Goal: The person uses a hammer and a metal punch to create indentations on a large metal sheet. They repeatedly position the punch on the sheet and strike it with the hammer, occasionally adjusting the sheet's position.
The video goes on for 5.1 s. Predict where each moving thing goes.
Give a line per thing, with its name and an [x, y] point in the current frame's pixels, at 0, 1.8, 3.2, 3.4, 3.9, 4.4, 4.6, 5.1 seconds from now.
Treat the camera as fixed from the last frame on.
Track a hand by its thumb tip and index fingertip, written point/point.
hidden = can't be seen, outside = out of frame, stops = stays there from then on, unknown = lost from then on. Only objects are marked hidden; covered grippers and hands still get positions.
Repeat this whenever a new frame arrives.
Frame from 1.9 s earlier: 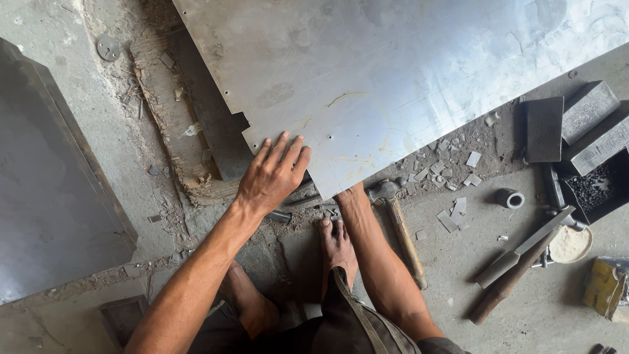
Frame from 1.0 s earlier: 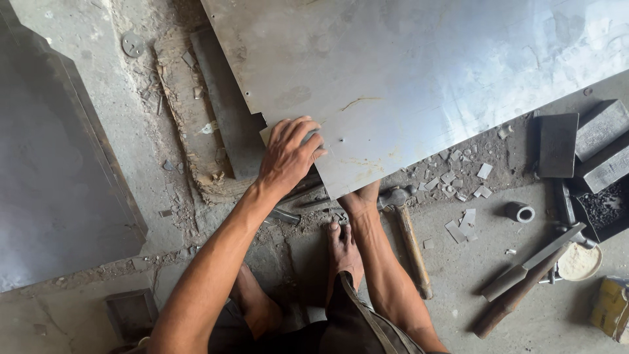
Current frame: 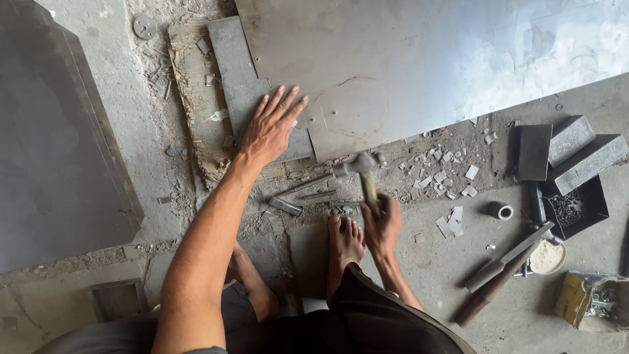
large shiny metal sheet: [423, 57] [396, 61] stops
ball-peen hammer with wooden handle: [370, 187] [351, 187] stops
small metal punch: hidden [451, 241] [404, 204] [408, 204] [405, 174] [338, 107] [333, 106] [331, 107]
small flat metal strip: hidden [200, 136] [320, 117] [323, 115] [321, 112] [319, 115] stops
left hand: [290, 120]/[303, 98] [230, 131]/[230, 117] [314, 125]/[311, 111] [317, 126]/[313, 111] [317, 124]/[314, 108] [318, 127]/[315, 112] [319, 128]/[315, 113] [323, 125]/[317, 103]
right hand: [363, 206]/[377, 199] [450, 243]/[454, 244] [405, 206]/[410, 201] [414, 203]/[418, 199] [416, 173]/[417, 167] [344, 107]/[344, 100] [338, 107]/[338, 98] [335, 108]/[332, 99]

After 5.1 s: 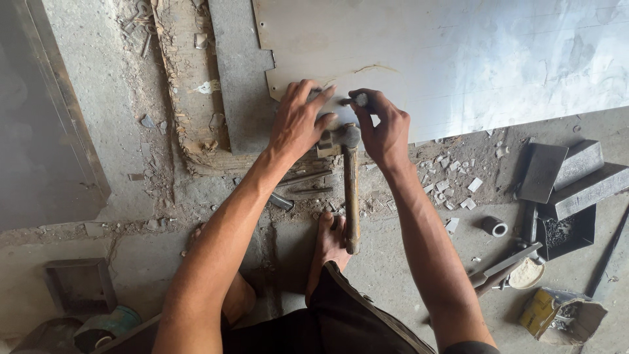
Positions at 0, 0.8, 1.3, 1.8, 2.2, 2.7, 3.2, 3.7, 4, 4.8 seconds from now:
ball-peen hammer with wooden handle: [351, 182] [352, 179] [438, 164] [414, 149] [390, 133] [378, 147] [341, 148] [374, 153] [386, 155] [438, 205]
small metal punch: [354, 100] [356, 94] [355, 91] [356, 95] [351, 93] [317, 100] [290, 106] [334, 107] [332, 112] [329, 112]
small flat metal strip: [332, 103] hidden hidden hidden hidden [388, 92] hidden hidden hidden hidden
left hand: [336, 115]/[334, 89] [360, 101]/[361, 91] [360, 96]/[362, 85] [360, 102]/[361, 92] [356, 96]/[361, 92] [354, 87]/[352, 77] [294, 107]/[294, 96] [323, 108]/[329, 98] [337, 117]/[339, 96] [335, 124]/[338, 107]
right hand: [358, 101]/[357, 90] [350, 194]/[364, 178] [417, 231]/[452, 206] [402, 208]/[431, 171] [395, 196]/[419, 156] [383, 203]/[399, 176] [358, 212]/[376, 183] [374, 198]/[392, 169] [384, 197]/[404, 169] [419, 231]/[424, 202]

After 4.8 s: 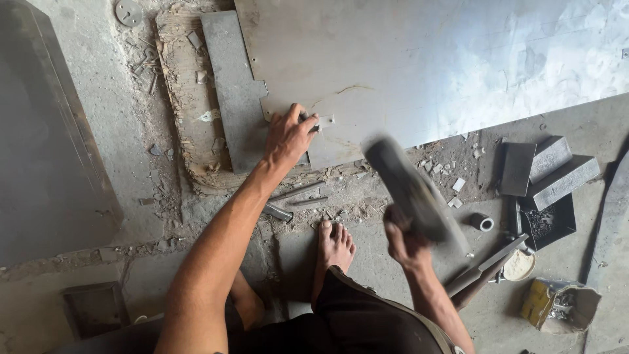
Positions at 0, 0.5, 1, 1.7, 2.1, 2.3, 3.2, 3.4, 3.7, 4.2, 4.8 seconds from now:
ball-peen hammer with wooden handle: [413, 197] [351, 160] [363, 166] [374, 167] [340, 143] [345, 152] [362, 165] [353, 157] [370, 181] [497, 273] [503, 255]
small metal punch: [309, 123] [293, 109] [272, 83] [309, 114] [297, 111] [301, 110] [317, 106] [308, 94] [301, 93] [307, 92] [306, 91]
left hand: [315, 133]/[316, 118] [306, 118]/[305, 106] [282, 83]/[283, 73] [312, 114]/[314, 110] [305, 113]/[310, 108] [307, 119]/[315, 114] [321, 116]/[314, 92] [316, 110]/[305, 88] [306, 110]/[295, 91] stops
right hand: [393, 217]/[396, 192] [356, 192]/[370, 162] [358, 199]/[375, 175] [372, 212]/[391, 181] [353, 191]/[362, 157] [356, 196]/[368, 164] [358, 198]/[373, 177] [356, 195]/[370, 170] [351, 202]/[362, 179] [386, 205]/[392, 179] [361, 185]/[367, 178]

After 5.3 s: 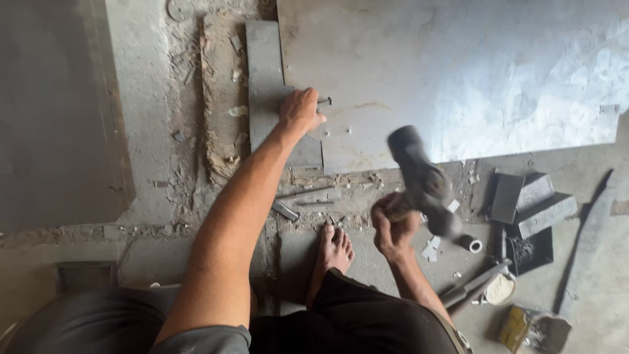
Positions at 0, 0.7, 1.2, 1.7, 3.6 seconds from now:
large shiny metal sheet: [447, 75] [447, 75] [447, 75] [447, 75] outside
ball-peen hammer with wooden handle: [418, 189] [483, 275] [514, 291] [389, 236] hidden
small metal punch: [323, 101] [325, 90] [322, 89] [363, 140] hidden
left hand: [325, 121]/[313, 103] [333, 108]/[315, 95] [329, 108]/[311, 96] [361, 149]/[354, 136] [290, 169]/[290, 155]
right hand: [371, 205]/[373, 201] [371, 188]/[374, 190] [424, 208]/[420, 199] [373, 254]/[384, 252] unknown

